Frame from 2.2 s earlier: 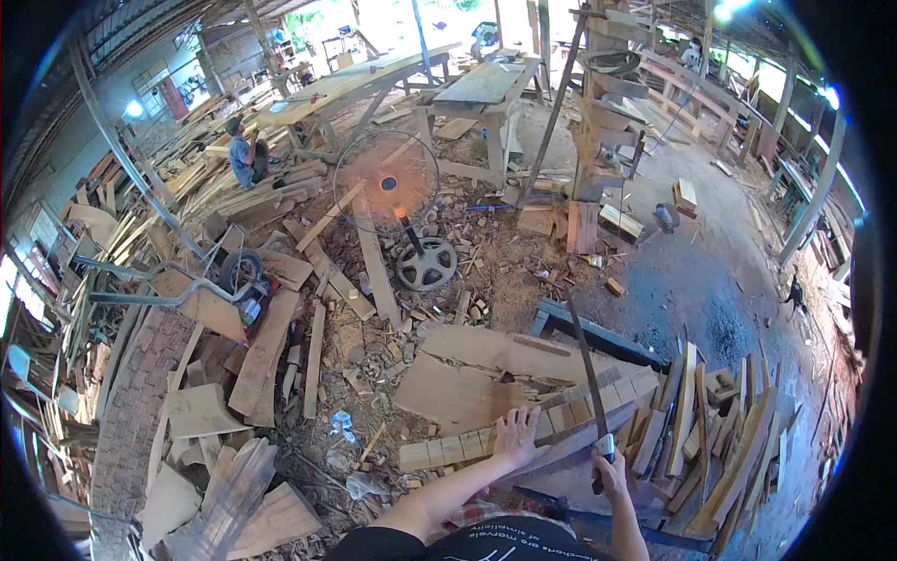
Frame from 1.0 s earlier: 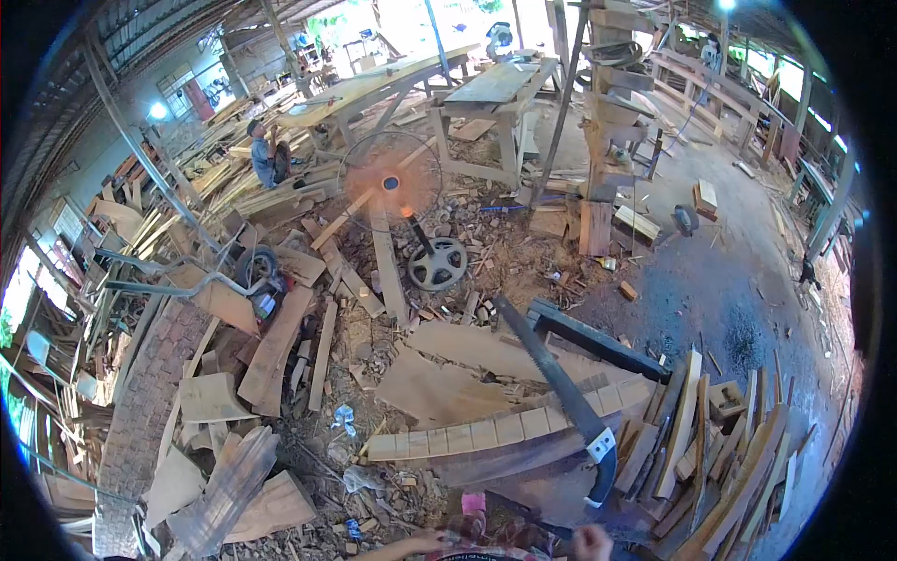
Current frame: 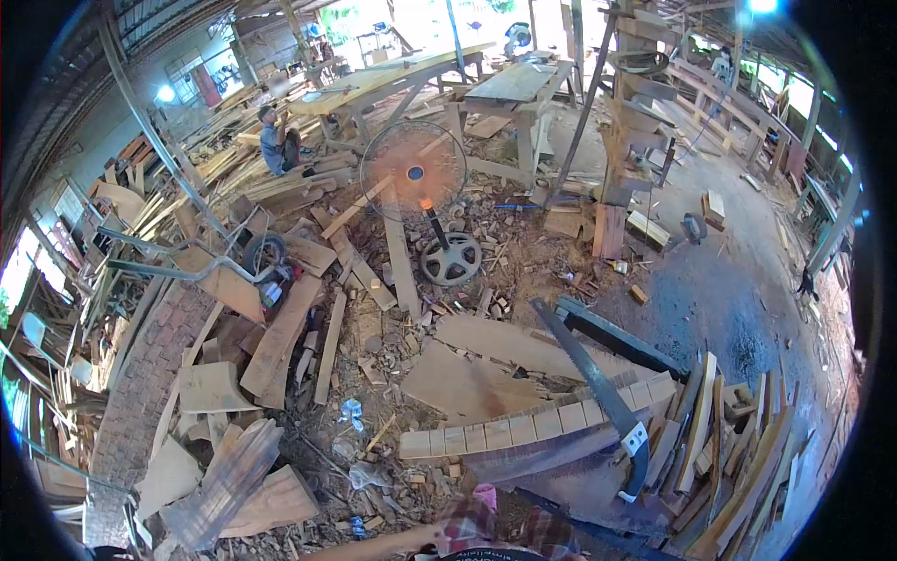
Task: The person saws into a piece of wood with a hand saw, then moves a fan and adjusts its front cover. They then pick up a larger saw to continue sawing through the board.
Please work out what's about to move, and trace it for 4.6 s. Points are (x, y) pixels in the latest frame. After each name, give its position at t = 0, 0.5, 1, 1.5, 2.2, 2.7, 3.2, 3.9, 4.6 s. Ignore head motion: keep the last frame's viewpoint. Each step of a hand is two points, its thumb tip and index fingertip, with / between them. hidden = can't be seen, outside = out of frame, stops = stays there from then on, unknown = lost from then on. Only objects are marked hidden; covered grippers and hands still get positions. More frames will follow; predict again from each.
hand saw with black and silver handle: (604, 393) (604, 393) (604, 393) (604, 393) (604, 393) (613, 399) (630, 405) (615, 443) (613, 456)
curved pale wooden beam with saw cuts: (544, 425) (544, 425) (544, 425) (544, 425) (544, 425) (547, 421) (547, 413) (550, 410) (561, 402)
left hand: (456, 533)/(451, 530) (496, 526)/(475, 514) (502, 517)/(472, 502) (497, 505)/(466, 493) (523, 522)/(520, 502) (564, 438)/(551, 410) (583, 428)/(565, 397) (581, 408)/(565, 397) (567, 391)/(561, 387)
right hand: outside (598, 535)/(600, 526) (600, 533)/(602, 523) (602, 530)/(602, 523) (621, 519)/(622, 517) (649, 458)/(627, 461) (637, 475)/(632, 476) (625, 515)/(618, 518) (628, 521)/(618, 521)

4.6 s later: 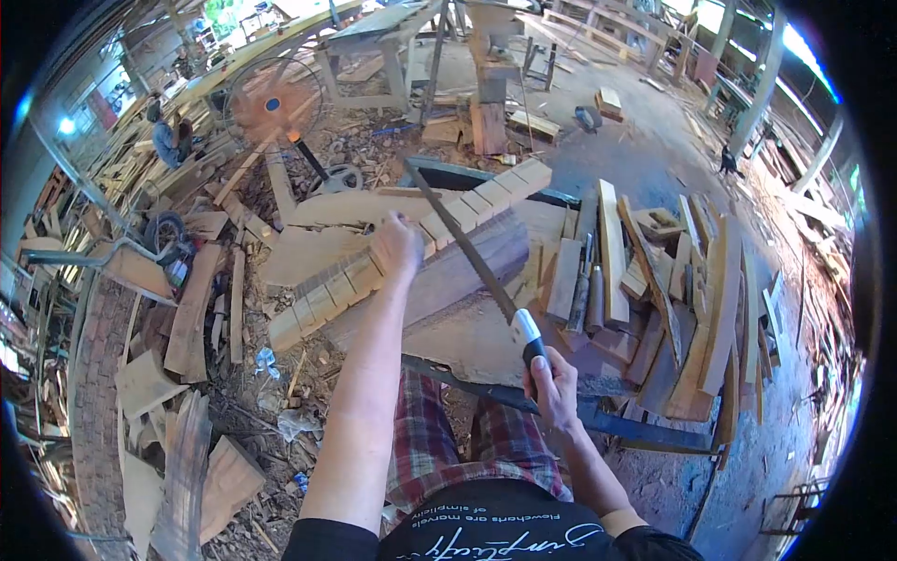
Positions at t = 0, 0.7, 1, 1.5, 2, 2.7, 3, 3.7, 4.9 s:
hand saw with black and silver handle: (488, 278) (463, 275) (480, 285) (473, 278) (476, 268) (494, 289) (510, 300) (466, 265) (493, 277)
curved pale wooden beam with saw cuts: (415, 241) (416, 244) (412, 245) (412, 246) (402, 234) (426, 240) (437, 238) (426, 245) (430, 238)
left hand: (407, 217)/(405, 220) (408, 229)/(401, 230) (405, 227)/(398, 225) (407, 225)/(401, 223) (399, 220)/(391, 224) (419, 229)/(412, 231) (428, 224)/(418, 226) (427, 223)/(417, 229) (430, 224)/(425, 223)
right hand: (537, 355)/(529, 364) (504, 335)/(506, 335) (528, 348)/(524, 366) (517, 343)/(518, 356) (532, 332)/(540, 320) (540, 361)/(549, 344) (555, 364)/(566, 347) (503, 321)/(513, 307) (528, 351)/(538, 347)

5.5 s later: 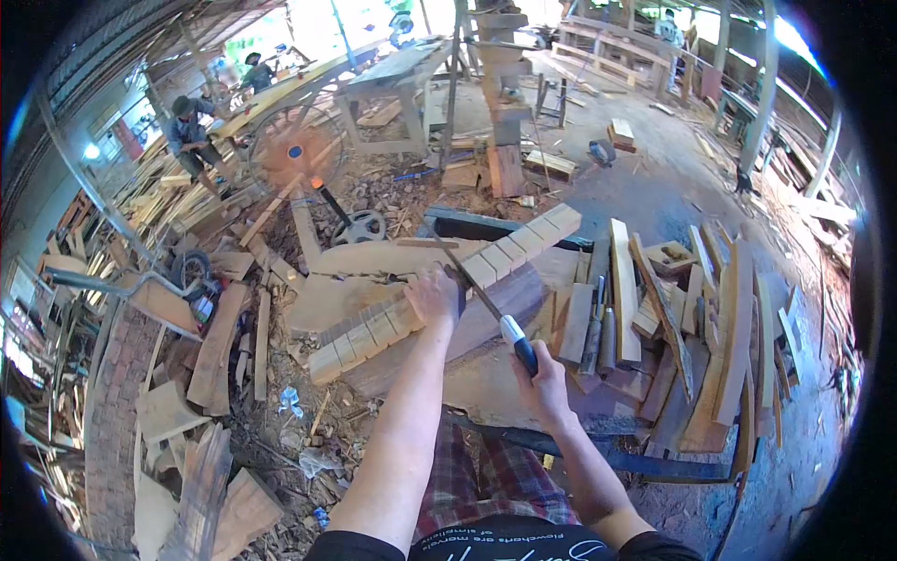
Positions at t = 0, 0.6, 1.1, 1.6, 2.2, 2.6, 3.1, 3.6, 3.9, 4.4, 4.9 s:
hand saw with black and silver handle: (491, 307) (520, 343) (519, 342) (514, 330) (486, 299) (491, 304) (493, 305) (485, 291) (515, 333) (516, 333) (519, 339)
right hand: (518, 364)/(530, 360) (552, 409)/(561, 403) (550, 406)/(559, 400) (556, 404)/(562, 389) (524, 365)/(532, 357) (529, 374)/(536, 365) (529, 367)/(535, 357) (517, 349)/(525, 342) (549, 403)/(557, 394) (552, 405)/(557, 398) (551, 410)/(560, 405)

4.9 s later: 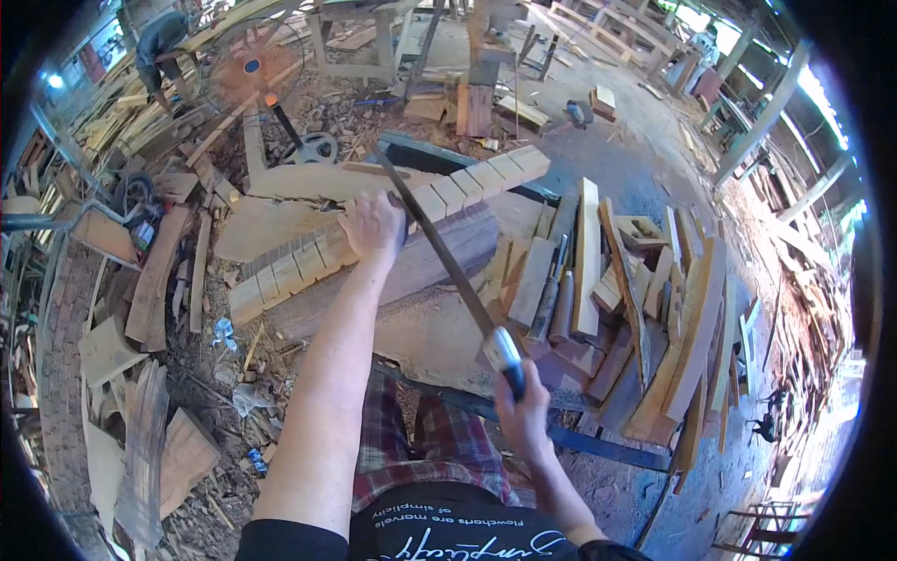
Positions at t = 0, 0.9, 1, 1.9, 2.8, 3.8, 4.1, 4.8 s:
hand saw with black and silver handle: (467, 292) (476, 308) (470, 301) (478, 311) (456, 278) (465, 294) (437, 241) (451, 263)
right hand: (496, 378)/(506, 373) (504, 384)/(514, 377) (502, 390)/(511, 381) (507, 399)/(512, 393) (489, 361)/(499, 361) (499, 383)/(510, 381) (469, 322)/(481, 317) (480, 352)/(492, 350)

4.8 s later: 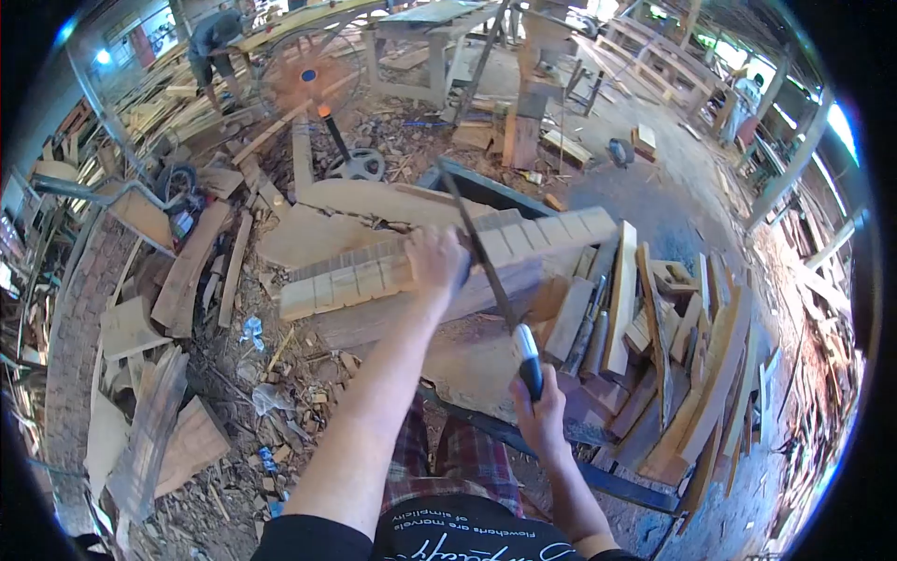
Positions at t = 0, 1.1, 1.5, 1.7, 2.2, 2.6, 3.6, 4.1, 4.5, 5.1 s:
hand saw with black and silver handle: (499, 295) (508, 303) (508, 299) (510, 310) (508, 307) (509, 308) (503, 323) (478, 334) (467, 303) (488, 343)
curved pale wooden beam with saw cuts: (451, 258) (446, 253) (443, 287) (443, 287) (443, 287) (443, 287) (454, 252) stops
left hand: (451, 241)/(446, 238) (464, 269)/(455, 247) (538, 429)/(551, 412) unknown
right hand: (517, 380)/(528, 380) (527, 387)/(542, 378) (525, 389)/(541, 379) (525, 387)/(543, 378) (524, 387)/(542, 380) (523, 388)/(541, 380) (521, 411)/(538, 391) (492, 428)/(514, 405) (477, 376)/(491, 362) (500, 425)/(514, 421)

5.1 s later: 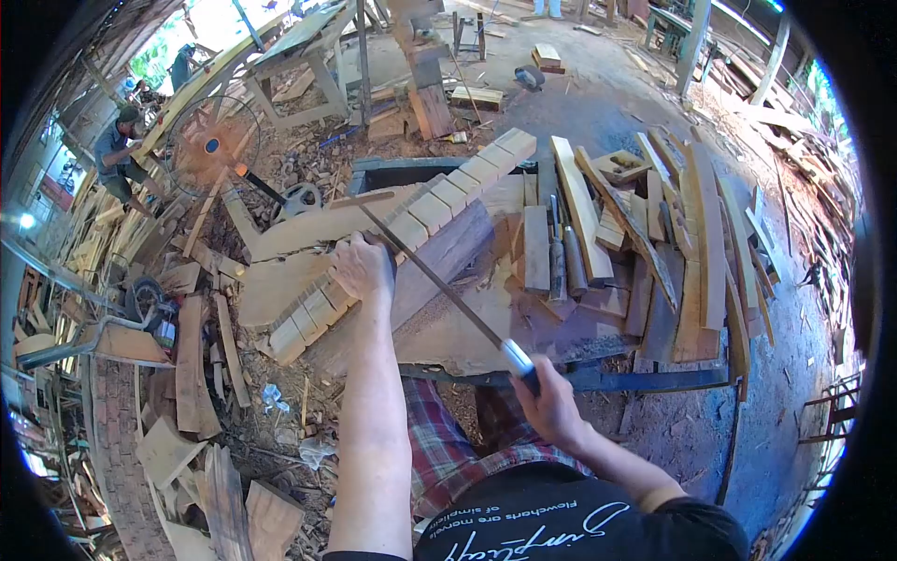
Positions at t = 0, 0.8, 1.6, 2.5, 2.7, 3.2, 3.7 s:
hand saw with black and silver handle: (462, 306) (423, 268) (432, 281) (439, 276) stops
right hand: (510, 376)/(521, 367) (464, 328)/(481, 323) (470, 342)/(485, 334) (482, 341)/(499, 334) (488, 339)/(504, 330) stops

